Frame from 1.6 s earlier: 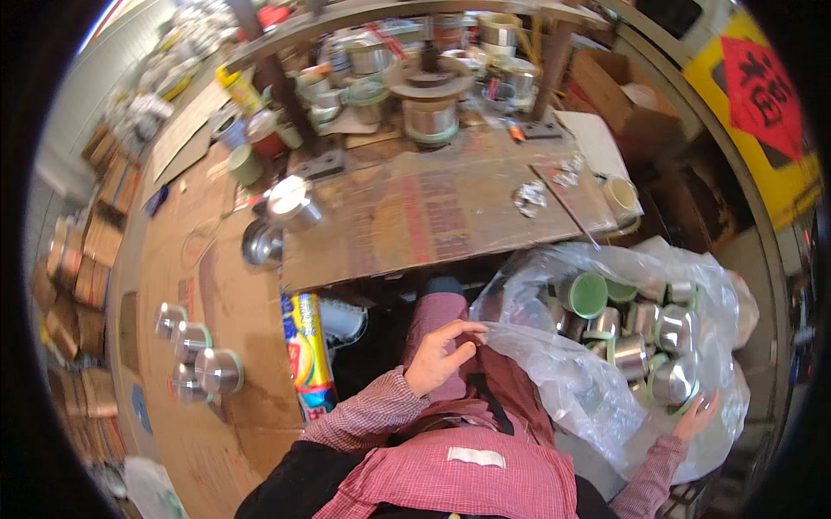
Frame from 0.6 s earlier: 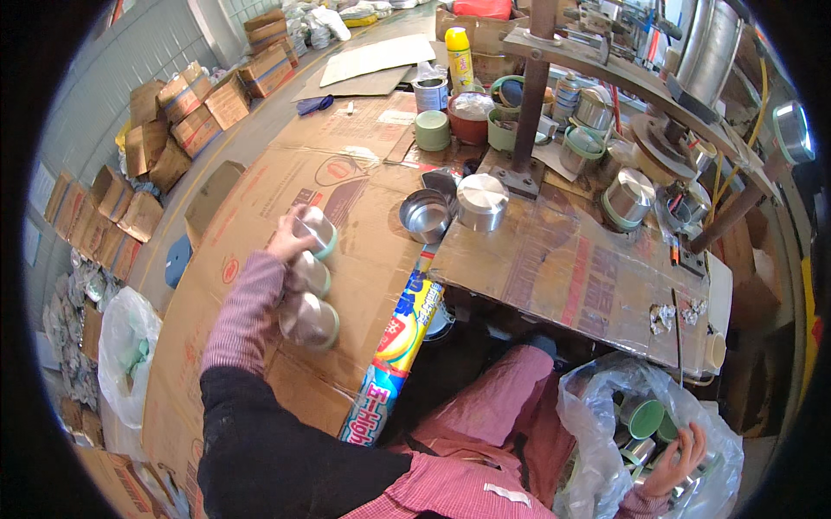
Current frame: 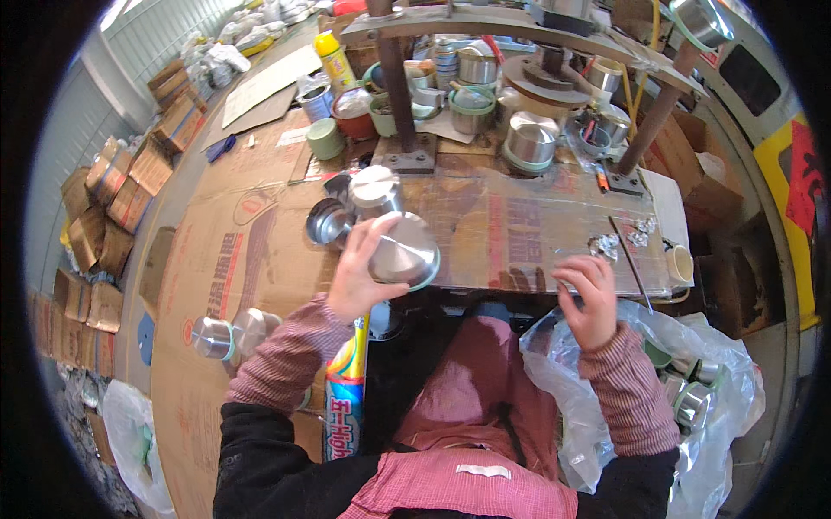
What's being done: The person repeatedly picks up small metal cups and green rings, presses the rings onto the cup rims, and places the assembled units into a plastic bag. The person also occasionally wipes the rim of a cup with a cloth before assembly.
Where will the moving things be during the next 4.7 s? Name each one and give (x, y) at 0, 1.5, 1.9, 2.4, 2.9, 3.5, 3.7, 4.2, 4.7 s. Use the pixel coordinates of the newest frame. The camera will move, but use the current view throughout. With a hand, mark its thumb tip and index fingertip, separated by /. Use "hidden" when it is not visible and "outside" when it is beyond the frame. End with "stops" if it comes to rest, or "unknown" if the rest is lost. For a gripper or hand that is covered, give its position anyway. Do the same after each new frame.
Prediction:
steel cup with green ring: (530, 143) (579, 177) (620, 299) (698, 469) (698, 471) stops
steel cup with green ring: (404, 252) (517, 138) (529, 144) stops
steel cup with green ring: (251, 348) (251, 348) (251, 348) (251, 348) (251, 348) (284, 383) (285, 384) (429, 272) (443, 211)
left hand: (397, 287)/(390, 223) (524, 152)/(469, 109) (532, 201)/(501, 155) (547, 363)/(561, 352) (530, 386)/(545, 374) (301, 399)/(284, 363) (294, 395)/(265, 353) (422, 308)/(425, 246) (458, 248)/(396, 189)
right hand: (565, 289)/(560, 274) (566, 184)/(602, 172) (594, 331)/(646, 286) (696, 476)/(709, 478) (696, 472)/(711, 470) (687, 417)/(699, 403) (654, 379)/(656, 368) (564, 245)/(573, 218) (521, 138)/(570, 117)

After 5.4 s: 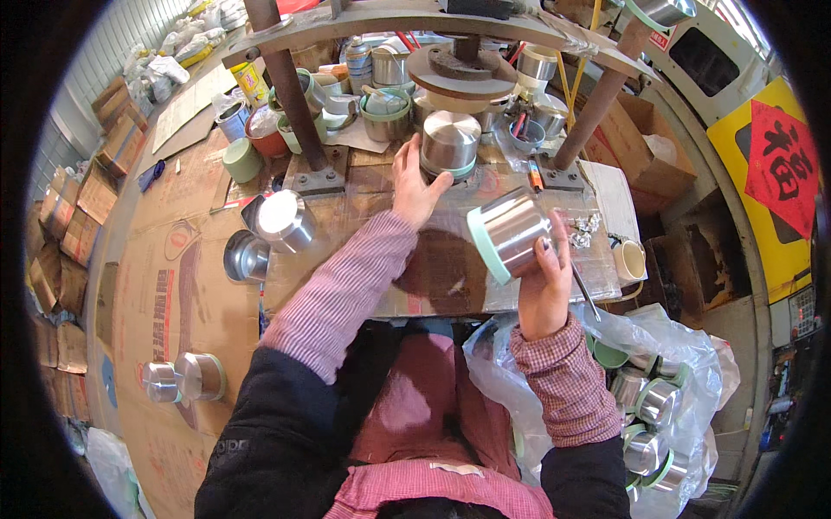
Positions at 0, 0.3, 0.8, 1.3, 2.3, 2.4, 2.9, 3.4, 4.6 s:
steel cup with green ring: (510, 234) (442, 303) (432, 335) (418, 351) (411, 364) (417, 365) (415, 359) (416, 304) (417, 300)
crumpled white cloth: (541, 255) (541, 255) (541, 255) (541, 255) (541, 255) (541, 255) (541, 255) (537, 249) (428, 282)
left hand: (453, 185)/(416, 139) (441, 336)/(452, 246) (423, 322)/(421, 279) (406, 337)/(405, 297) (400, 349)/(406, 315) (405, 350)/(412, 318) (406, 347)/(410, 313) (401, 298)/(405, 266) (408, 294)/(418, 260)
right hand: (540, 243)/(546, 212) (476, 297)/(468, 255) (448, 341)/(469, 285) (428, 356)/(450, 306) (422, 375)/(436, 330) (426, 360)/(437, 327) (440, 342)/(439, 316) (539, 264)/(542, 254) (430, 300)/(435, 293)

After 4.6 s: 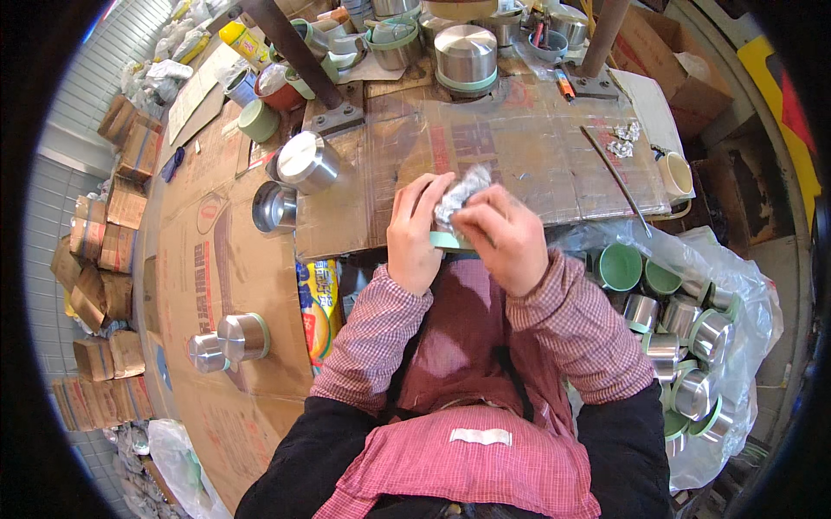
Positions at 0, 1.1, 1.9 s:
steel cup with green ring: (451, 218) (461, 219) (529, 309)
crumpled white cloth: (461, 199) (557, 148) (557, 148)
left hand: (442, 216)/(447, 176) (441, 218)/(446, 178) (513, 295)/(519, 252)
right hand: (465, 217)/(468, 208) (490, 225)/(496, 212) (514, 340)/(537, 276)

